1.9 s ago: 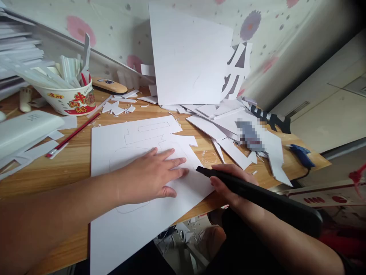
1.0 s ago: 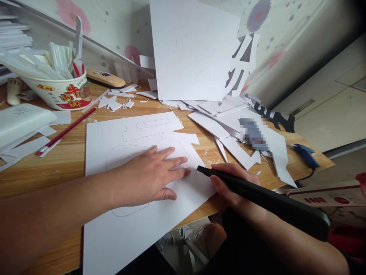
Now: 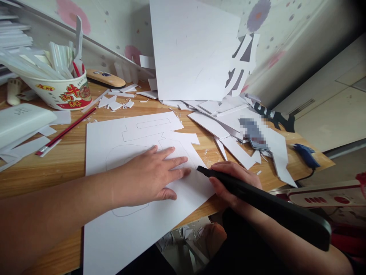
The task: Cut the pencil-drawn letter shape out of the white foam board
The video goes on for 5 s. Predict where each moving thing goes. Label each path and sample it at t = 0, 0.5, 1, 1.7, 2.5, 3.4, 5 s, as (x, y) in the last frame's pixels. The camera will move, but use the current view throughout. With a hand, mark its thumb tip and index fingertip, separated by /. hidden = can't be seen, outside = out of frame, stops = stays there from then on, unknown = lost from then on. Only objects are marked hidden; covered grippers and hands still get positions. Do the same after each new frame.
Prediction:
white foam board with pencil-drawn letter: (143, 183) (143, 183) (143, 183) (143, 183) (143, 183) (158, 181) hidden
black utility knife: (262, 200) (261, 197) (258, 215) (271, 255) outside outside (311, 171)
right hand: (213, 177)/(212, 171) (210, 174)/(208, 170) (212, 182)/(209, 177) (219, 200)/(215, 194) (230, 225)/(229, 215) (260, 196)/(252, 201) (266, 200)/(241, 182)

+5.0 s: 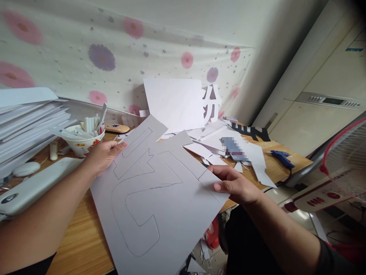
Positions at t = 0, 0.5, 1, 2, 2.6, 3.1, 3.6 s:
white foam board with pencil-drawn letter: (156, 191) (154, 191) (154, 176) (150, 190) (147, 190) stops
black utility knife: (206, 163) (206, 163) (206, 163) (243, 150) (188, 224) (185, 228) (178, 249)
right hand: (214, 189)/(207, 183) (206, 183)/(204, 184) (178, 229)/(179, 229) (239, 160)/(238, 155) (177, 224)/(173, 215) (174, 225)/(168, 219) (176, 240)/(165, 231)

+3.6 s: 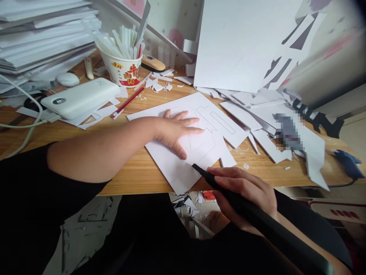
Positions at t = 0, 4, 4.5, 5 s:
white foam board with pencil-drawn letter: (186, 137) (190, 155) (186, 167) (183, 162)
black utility knife: (254, 218) (280, 143) (309, 129) (269, 142)
left hand: (181, 161)/(201, 133) (177, 98)/(173, 86) (196, 157)/(206, 139) unknown
right hand: (216, 196)/(213, 186) (250, 143)/(246, 134) (272, 122)/(262, 124) (234, 140)/(236, 133)

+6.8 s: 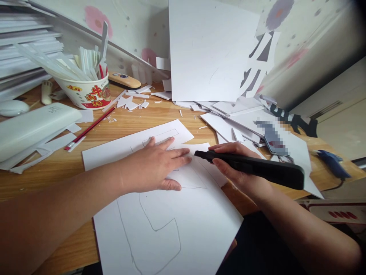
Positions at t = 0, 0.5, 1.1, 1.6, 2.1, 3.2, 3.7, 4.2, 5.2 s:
black utility knife: (249, 166) (249, 177) (251, 184) (256, 188) (262, 192) (278, 200) (283, 205) (286, 209) (292, 218)
right hand: (214, 162)/(216, 153) (215, 166)/(214, 160) (217, 172)/(217, 165) (221, 176)/(220, 168) (225, 179)/(224, 172) (234, 185)/(234, 180) (237, 188)/(236, 183) (239, 192)/(238, 184) (244, 198)/(244, 190)

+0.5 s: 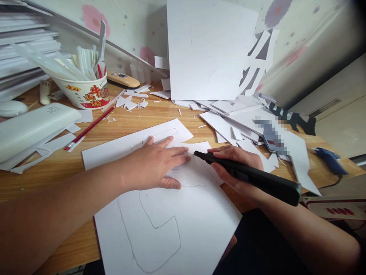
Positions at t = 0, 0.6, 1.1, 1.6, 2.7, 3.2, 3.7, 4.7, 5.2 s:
black utility knife: (247, 174) (250, 181) (254, 185) (260, 189) (276, 196) (280, 202) (283, 205) (289, 214) (296, 222)
right hand: (214, 165)/(213, 159) (216, 170)/(216, 163) (220, 174)/(219, 167) (224, 177)/(222, 170) (233, 182)/(232, 178) (236, 186)/(235, 180) (238, 190)/(237, 182) (243, 195)/(242, 187) (247, 198)/(247, 192)

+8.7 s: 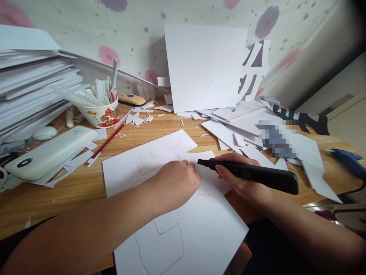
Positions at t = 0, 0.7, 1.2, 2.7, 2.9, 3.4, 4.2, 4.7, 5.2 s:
white foam board with pencil-drawn letter: (169, 200) (169, 200) (169, 200) (169, 200) (169, 200) (169, 200) (169, 200) (171, 210) (167, 211)
black utility knife: (248, 173) (247, 179) (245, 181) (277, 212) (282, 218) (296, 235) outside (300, 194) (254, 225)
right hand: (216, 167)/(215, 160) (216, 171)/(214, 168) (217, 174)/(217, 174) (236, 194)/(234, 191) (238, 197)/(237, 194) (246, 207)/(244, 205) (261, 228)/(257, 219) (263, 201)/(268, 208) (243, 242)/(244, 248)

